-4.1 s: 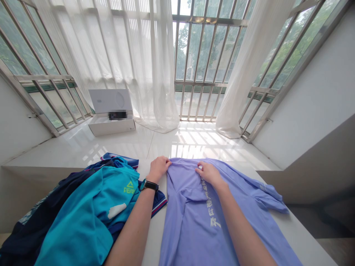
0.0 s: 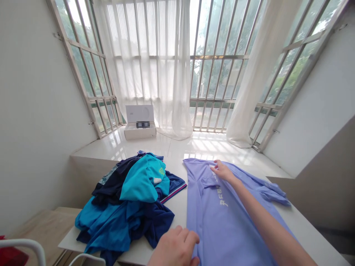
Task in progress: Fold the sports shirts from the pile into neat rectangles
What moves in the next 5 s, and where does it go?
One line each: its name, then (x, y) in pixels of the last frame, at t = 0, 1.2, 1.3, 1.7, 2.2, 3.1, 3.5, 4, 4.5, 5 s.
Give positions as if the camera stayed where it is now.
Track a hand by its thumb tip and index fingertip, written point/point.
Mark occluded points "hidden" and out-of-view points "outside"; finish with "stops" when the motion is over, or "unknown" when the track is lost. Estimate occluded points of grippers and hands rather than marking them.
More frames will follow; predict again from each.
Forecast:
lavender sports T-shirt: (230, 211) (221, 216) (221, 215) (220, 213) (221, 209) (223, 203) (227, 208) (224, 205) (222, 203) (223, 207)
left hand: (198, 255)/(200, 243) (213, 198)/(205, 179) (213, 199)/(204, 180) unknown
right hand: (212, 168)/(213, 164) (212, 188)/(219, 178) unknown

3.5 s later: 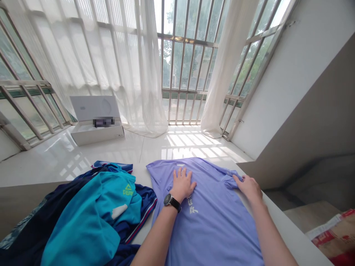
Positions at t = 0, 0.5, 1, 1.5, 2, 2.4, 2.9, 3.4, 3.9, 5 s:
lavender sports T-shirt: (208, 209) (207, 212) (206, 215) (207, 218) (208, 236) (207, 244) (202, 225) (199, 214) (203, 222) (223, 242)
left hand: (196, 183)/(191, 172) (199, 180)/(197, 173) (202, 175)/(199, 170) (201, 179)/(201, 173) (168, 205)/(170, 199) outside outside/(177, 240) (176, 239)/(172, 214) outside outside
right hand: (234, 176)/(241, 177) (225, 166)/(229, 165) (219, 169)/(216, 167) (214, 180)/(214, 179) (239, 174)/(240, 166) (196, 204)/(192, 199) (184, 191)/(186, 177) (183, 172)/(185, 163) (185, 170)/(186, 164) outside

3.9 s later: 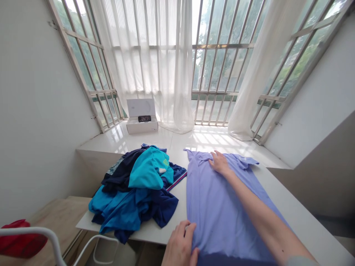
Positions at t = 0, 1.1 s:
lavender sports T-shirt: (221, 199) (235, 203)
left hand: (192, 252)/(196, 226) outside/(207, 246)
right hand: (209, 159)/(210, 155) outside/(205, 245)

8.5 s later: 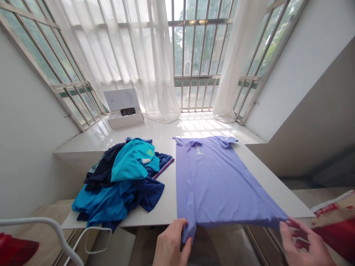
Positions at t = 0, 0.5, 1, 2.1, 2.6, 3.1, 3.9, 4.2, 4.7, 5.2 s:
lavender sports T-shirt: (216, 176) (217, 177) (216, 179) (215, 183) (209, 184) (205, 180) (210, 174) (208, 172) stops
left hand: (184, 239)/(188, 227) (197, 256)/(206, 261) (186, 249)/(183, 244) (179, 252)/(187, 249) (180, 265)/outside (182, 236)/(187, 231) (212, 139)/(212, 142) (211, 145)/(206, 141) (206, 141)/(211, 137) (193, 143)/(201, 141)

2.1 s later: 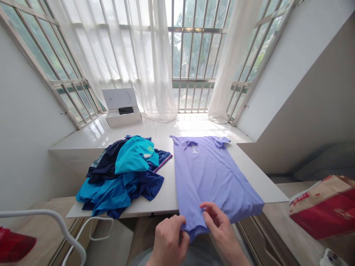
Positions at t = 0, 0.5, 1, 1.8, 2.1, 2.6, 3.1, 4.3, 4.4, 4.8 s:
lavender sports T-shirt: (210, 174) (204, 176) (202, 172) (206, 169) (204, 167) (202, 164) (202, 165) stops
left hand: (179, 231)/(186, 227) (179, 244)/(176, 251) (182, 218)/(186, 214) (207, 137)/(207, 140) (207, 143)/(202, 140) (202, 139)/(207, 135) (190, 141)/(197, 139) (191, 135)/(191, 134) (184, 135)/(183, 133) (186, 137)/(184, 134)
right hand: (202, 211)/(199, 208) (203, 202)/(200, 205) (216, 164)/(216, 166) (211, 137)/(211, 135) (220, 134)/(218, 134) (213, 138)/(212, 138) (210, 139)/(205, 138) (214, 138)/(211, 138) (213, 136)/(211, 137) (210, 132)/(210, 131)

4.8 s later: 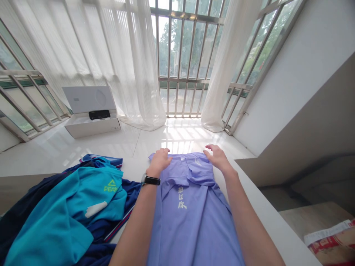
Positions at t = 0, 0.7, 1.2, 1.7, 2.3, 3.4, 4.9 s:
lavender sports T-shirt: (190, 205) (193, 233) (189, 220) (200, 209) (202, 208) (204, 216) (199, 203)
left hand: (171, 158)/(170, 153) (181, 203)/(172, 184) (169, 181)/(168, 175) (170, 169)/(167, 158) (164, 186)/(160, 186) (151, 197)/(152, 194) (165, 154)/(166, 157)
right hand: (204, 151)/(205, 148) (195, 195)/(198, 180) (186, 175)/(190, 166) (198, 165)/(200, 157) (190, 163)/(190, 162) (183, 159)/(183, 160) (181, 163)/(185, 162)

